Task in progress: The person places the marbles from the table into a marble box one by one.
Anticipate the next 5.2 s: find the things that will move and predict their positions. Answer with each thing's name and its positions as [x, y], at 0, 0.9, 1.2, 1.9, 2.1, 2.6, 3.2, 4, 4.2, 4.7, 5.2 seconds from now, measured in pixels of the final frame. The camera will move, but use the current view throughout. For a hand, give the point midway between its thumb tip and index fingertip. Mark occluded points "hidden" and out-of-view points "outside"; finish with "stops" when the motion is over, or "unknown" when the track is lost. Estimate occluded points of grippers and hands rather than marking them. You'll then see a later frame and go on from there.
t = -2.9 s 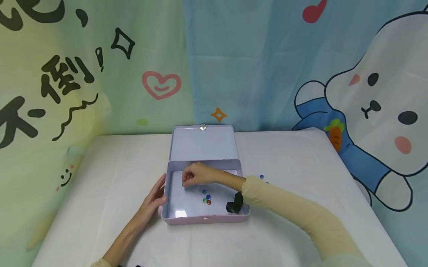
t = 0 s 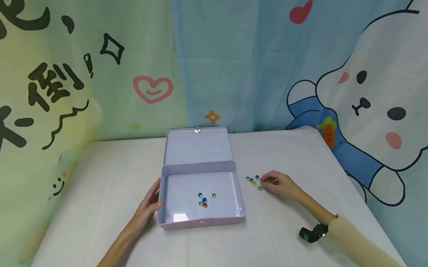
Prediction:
light green glass marble: [263, 182] [262, 183] [262, 183] [263, 181] [265, 180] [263, 178] [236, 176] [187, 179] [181, 184] [172, 195] [172, 198]
right hand: [265, 181] [266, 181] [266, 180] [267, 177] [269, 177] [268, 175] [242, 170] [197, 177] [191, 182] [181, 191] [182, 194]

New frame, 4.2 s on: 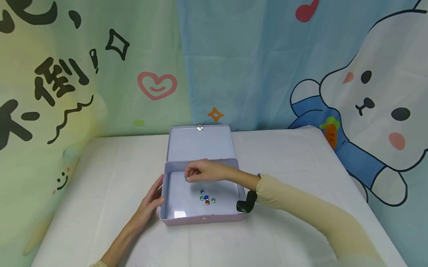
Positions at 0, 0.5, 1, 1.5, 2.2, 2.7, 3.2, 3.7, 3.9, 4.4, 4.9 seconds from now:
light green glass marble: [187, 179] [177, 191] [177, 193] [178, 193] [199, 198] stops
right hand: [194, 179] [184, 188] [184, 190] [185, 191] [186, 183] [191, 176] [227, 154] [255, 161] [261, 167] [263, 175] [263, 174]

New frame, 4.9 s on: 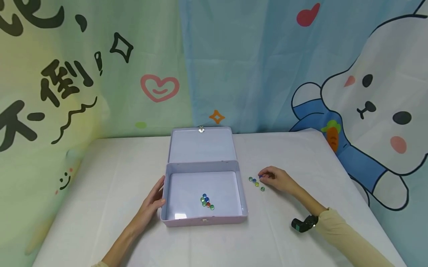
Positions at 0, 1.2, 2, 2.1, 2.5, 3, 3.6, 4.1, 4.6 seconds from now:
blue glass marble: [260, 177] [260, 175] [232, 167] [225, 169] [202, 176] [184, 186] [181, 195] stops
right hand: [264, 176] [264, 173] [237, 167] [230, 169] [208, 176] [191, 186] [186, 193] stops

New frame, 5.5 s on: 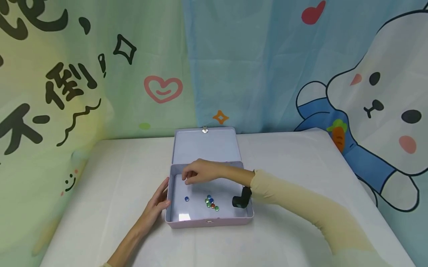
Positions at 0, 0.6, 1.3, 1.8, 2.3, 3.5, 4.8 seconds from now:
green glass marble: [268, 190] [268, 190] [268, 190] [267, 190] [268, 189] [269, 185] [202, 179]
right hand: [192, 181] [260, 166] [276, 189] [272, 189] [272, 189] [274, 182] [209, 178]

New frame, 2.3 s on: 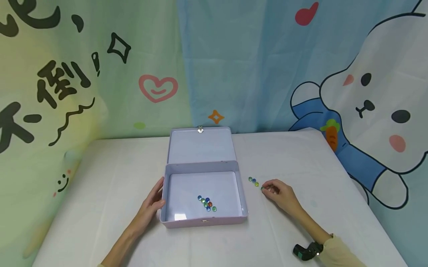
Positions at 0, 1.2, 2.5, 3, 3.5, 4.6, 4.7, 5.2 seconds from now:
green glass marble: [263, 188] [264, 184] [197, 178] [183, 190] [178, 193] [213, 212] stops
right hand: [267, 188] [269, 181] [204, 177] [189, 188] [185, 190] [183, 180] [184, 178] [218, 164]

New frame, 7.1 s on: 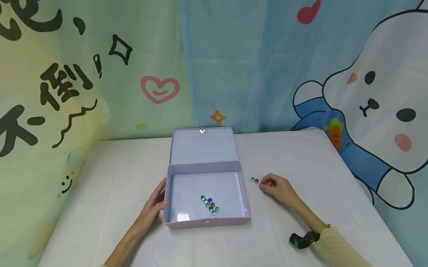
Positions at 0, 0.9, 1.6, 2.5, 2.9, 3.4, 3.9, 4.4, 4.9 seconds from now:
yellow glass marble: [260, 185] [262, 184] [244, 175] [191, 184] [181, 189] [178, 194] stops
right hand: [265, 184] [267, 182] [249, 174] [197, 183] [188, 187] [183, 191] [183, 192] [183, 192] [186, 182]

